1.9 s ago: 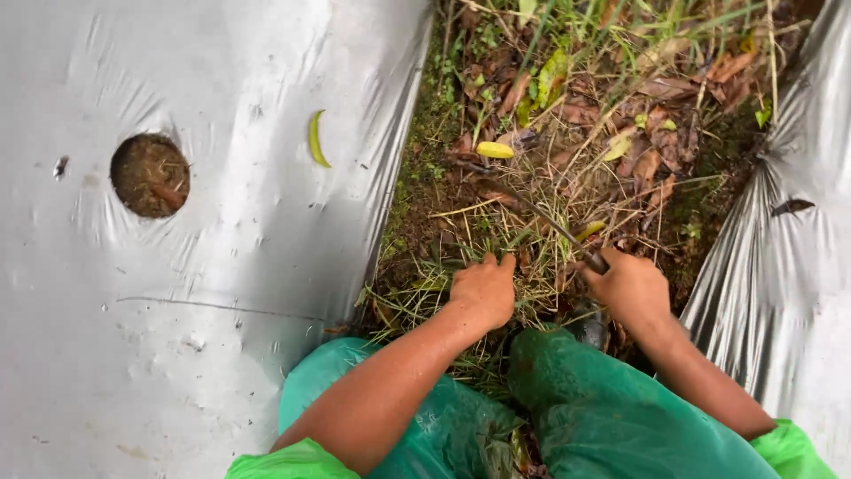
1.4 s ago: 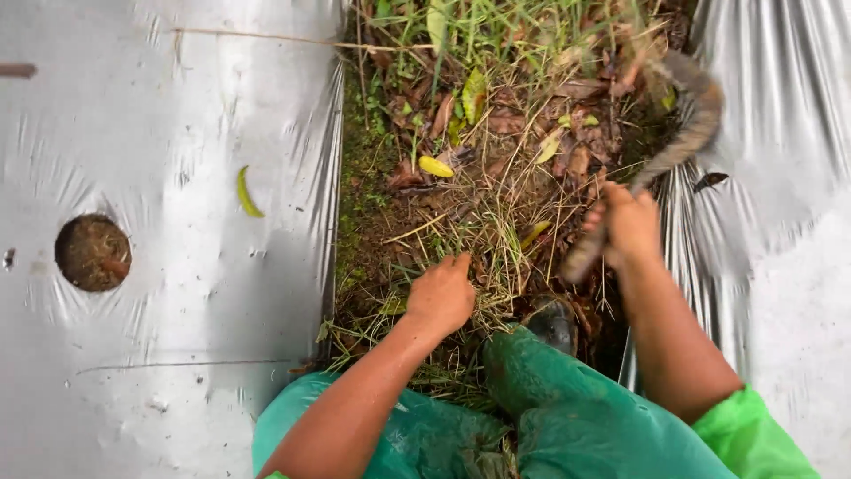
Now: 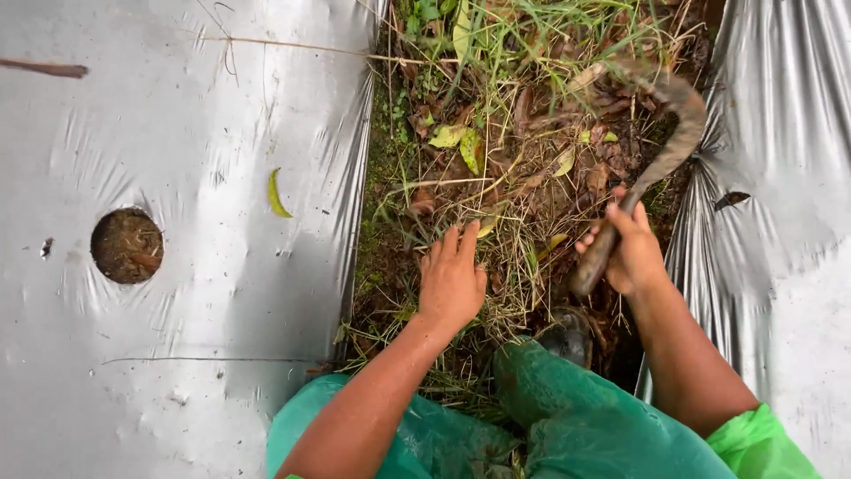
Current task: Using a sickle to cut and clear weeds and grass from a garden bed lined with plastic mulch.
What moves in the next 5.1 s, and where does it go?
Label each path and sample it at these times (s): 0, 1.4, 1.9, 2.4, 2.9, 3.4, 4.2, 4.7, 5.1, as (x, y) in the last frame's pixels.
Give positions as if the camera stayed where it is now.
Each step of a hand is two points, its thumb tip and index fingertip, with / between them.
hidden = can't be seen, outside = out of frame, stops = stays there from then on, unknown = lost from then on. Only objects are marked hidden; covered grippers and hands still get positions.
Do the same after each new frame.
curved sickle with dark handle: (661, 166) (553, 185) (537, 230) (655, 141) (586, 140) (675, 79) outside outside outside
left hand: (476, 271)/(473, 224) (475, 261)/(472, 219) (477, 261)/(472, 224) (483, 264)/(474, 221) (488, 259)/(490, 225) (520, 232)/(517, 197) (612, 56)/(636, 59) (620, 35)/(631, 38) (573, 21)/(571, 9)
right hand: (610, 210)/(613, 197) (571, 228)/(563, 204) (571, 260)/(552, 240) (617, 193)/(620, 183) (572, 171)/(572, 167) (627, 129)/(650, 119) (824, 93)/(836, 81) outside (784, 53)/(787, 53)

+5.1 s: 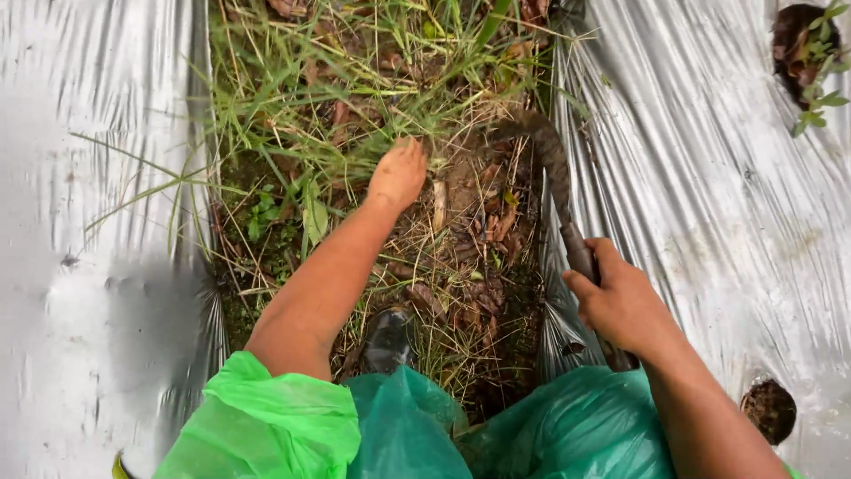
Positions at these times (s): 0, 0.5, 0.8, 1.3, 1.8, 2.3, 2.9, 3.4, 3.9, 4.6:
curved sickle with dark handle: (561, 197) (554, 197) (557, 188) (547, 194) (529, 199) (603, 146) (586, 155) (528, 201) (536, 190) (503, 162)
long broad green leaf blade: (493, 24) (493, 24) (493, 24) hidden hidden hidden (410, 106) (408, 105) (407, 110) (408, 95)
bunch of long-stemmed grass weeds: (366, 133) (355, 144) (353, 146) (352, 143) (347, 154) (347, 145) (313, 160) (304, 160) stops
left hand: (419, 180)/(418, 162) (418, 186)/(398, 188) (415, 192)/(398, 194) (415, 186)/(398, 192) (415, 189)/(396, 197) (416, 182)/(402, 189) (384, 190)/(377, 194) (375, 185)/(371, 188) (368, 197)/(394, 174) (364, 194)/(364, 191)
right hand: (567, 277)/(578, 255) (552, 272)/(554, 249) (555, 272)/(558, 242) (544, 274)/(557, 249) (546, 281)/(554, 252) (554, 254)/(572, 232) (567, 268)/(580, 242) (540, 274)/(546, 250) (554, 274)/(555, 254) (513, 247)/(515, 232)

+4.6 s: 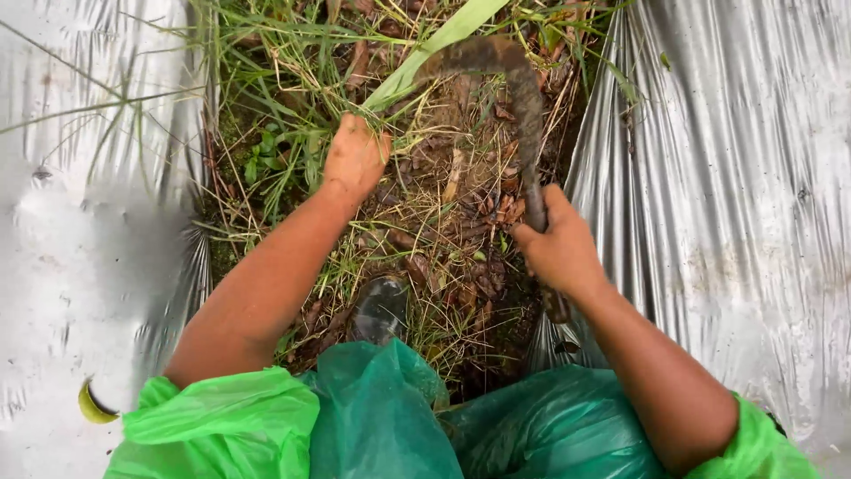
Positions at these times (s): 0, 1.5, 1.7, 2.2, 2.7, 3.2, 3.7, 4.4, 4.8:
curved sickle with dark handle: (529, 140) (489, 180) (490, 180) (493, 178) (484, 188) (486, 163) (484, 170) (551, 123) (566, 125)
long broad green leaf blade: (436, 48) (416, 49) (418, 54) (415, 54) (418, 55) (432, 41) (434, 34) (407, 61) (406, 73)
bunch of long-stemmed grass weeds: (312, 109) (305, 125) (306, 139) (303, 143) (306, 152) (301, 156) (307, 152) (301, 187) (304, 238)
left hand: (374, 152)/(375, 149) (375, 161)/(372, 166) (378, 165)/(376, 169) (377, 168)/(376, 172) (377, 166)/(377, 173) (379, 176)/(376, 177) (383, 180)/(377, 182) (378, 203)/(370, 206) (378, 228)/(372, 238)
right hand: (523, 235)/(527, 219) (507, 264)/(512, 243) (510, 257)/(512, 240) (514, 256)/(519, 241) (511, 258)/(514, 242) (515, 248)/(528, 239) (516, 259)/(523, 240) (528, 231)/(547, 224) (549, 218)/(565, 206)

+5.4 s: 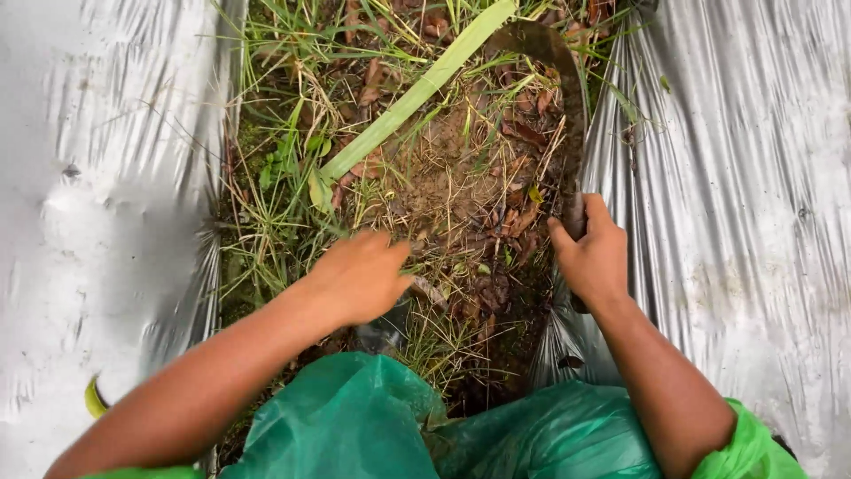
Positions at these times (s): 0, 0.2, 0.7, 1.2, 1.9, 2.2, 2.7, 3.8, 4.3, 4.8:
curved sickle with dark handle: (573, 140) (591, 134) (606, 131) (557, 112) (568, 109) (543, 131) (612, 110) (614, 91) (657, 85) (510, 112)
long broad green leaf blade: (419, 90) (419, 90) (459, 48) (426, 16) (430, 17) (414, 27) (396, 35) (389, 48) (386, 48) (352, 73)
handful of green grass stalks: (379, 51) (379, 51) (399, 53) (356, 58) (360, 57) (356, 75) (353, 74) (348, 93) (349, 91) (326, 112)
left hand: (413, 278)/(411, 248) (472, 180)/(472, 185) (444, 102)/(490, 76) (418, 77)/(411, 68) (422, 77)/(422, 64) (423, 89)/(418, 82) (417, 98)/(412, 90) (413, 99)/(404, 102) (410, 103)/(403, 103) (380, 127)/(383, 127)
right hand: (553, 228)/(567, 216) (567, 223)/(579, 217) (565, 210)/(581, 217) (528, 186)/(541, 182) (543, 188)/(554, 181) (520, 203)/(525, 195) (527, 190)/(536, 182) (527, 173)/(538, 165) (537, 170)/(553, 158) (513, 206)/(524, 190)

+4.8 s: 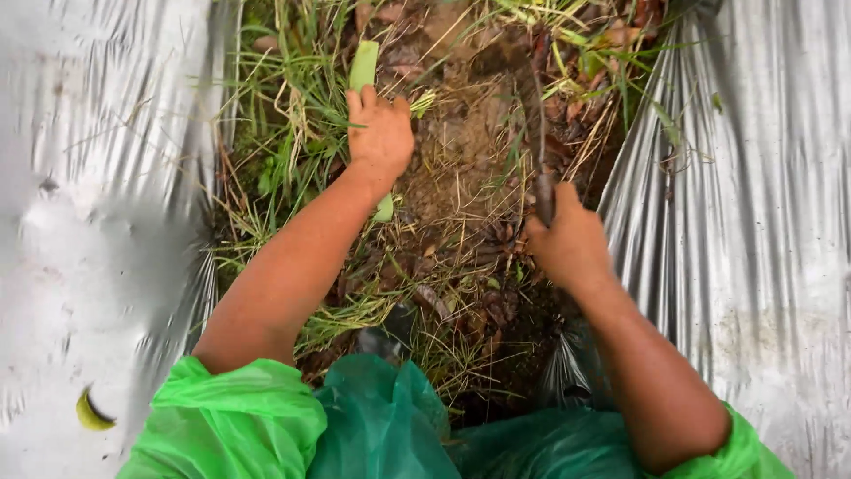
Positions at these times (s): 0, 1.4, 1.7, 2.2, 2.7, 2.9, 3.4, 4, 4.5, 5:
curved sickle with dark handle: (535, 126) (570, 102) (644, 83) (644, 86) (709, 135) (681, 122) (622, 117) (618, 114) (613, 122) (619, 114)
long broad green leaf blade: (363, 71) (400, 149) stops
handful of green grass stalks: (332, 113) (304, 55) stops
leafy green grass tuft: hidden outside outside outside outside outside (448, 4) (440, 11) (437, 13) (433, 12)
left hand: (392, 128)/(395, 127) (452, 162)/(455, 134) (512, 127)/(506, 127) (553, 77)/(567, 70) (527, 44)/(544, 40) (543, 34)/(542, 27) (507, 44)/(505, 43) (505, 51)/(502, 51) (502, 52)/(499, 54) (498, 48)/(496, 53)
right hand: (531, 230)/(543, 212) (594, 203)/(617, 189) (695, 194)/(702, 172) (614, 187)/(641, 175) (619, 213)/(643, 203) (609, 204)/(630, 197) (585, 199)/(600, 197) (585, 184)/(594, 192) (575, 194)/(591, 199) (574, 190)/(588, 197)

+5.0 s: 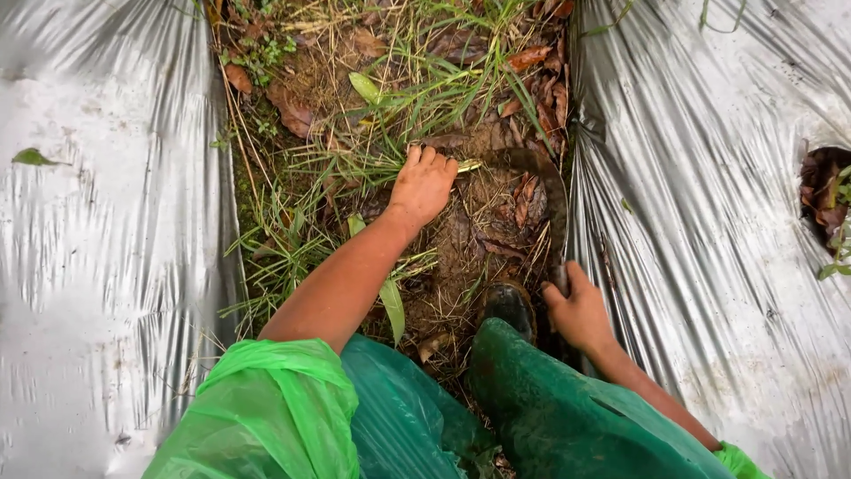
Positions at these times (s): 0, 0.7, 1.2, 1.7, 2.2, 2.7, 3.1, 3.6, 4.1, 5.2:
curved sickle with dark handle: (557, 220) (670, 187) (569, 202) (554, 218) (544, 220) (561, 180) (541, 182) (545, 185) (524, 196) (635, 138)
leafy green grass tuft: (386, 162) (385, 165) (382, 172) (381, 183) (367, 180) (350, 236) (348, 226) stops
left hand: (446, 174)/(445, 176) (443, 180)/(441, 181) (438, 187)/(436, 185) (437, 192)/(435, 192) (422, 194)/(421, 198) (423, 266)/(413, 271) (449, 197)/(468, 179) (413, 162)/(409, 166) (414, 172)/(412, 175) (474, 77)/(523, 39)
right hand: (539, 288)/(552, 290) (572, 256)/(582, 259) (557, 277)/(569, 276) (548, 285)/(558, 283) (548, 295)/(563, 294) (536, 257)/(542, 261) (526, 249)/(527, 254) (525, 258)/(522, 256) (523, 269)/(522, 261) (569, 198)/(574, 201)

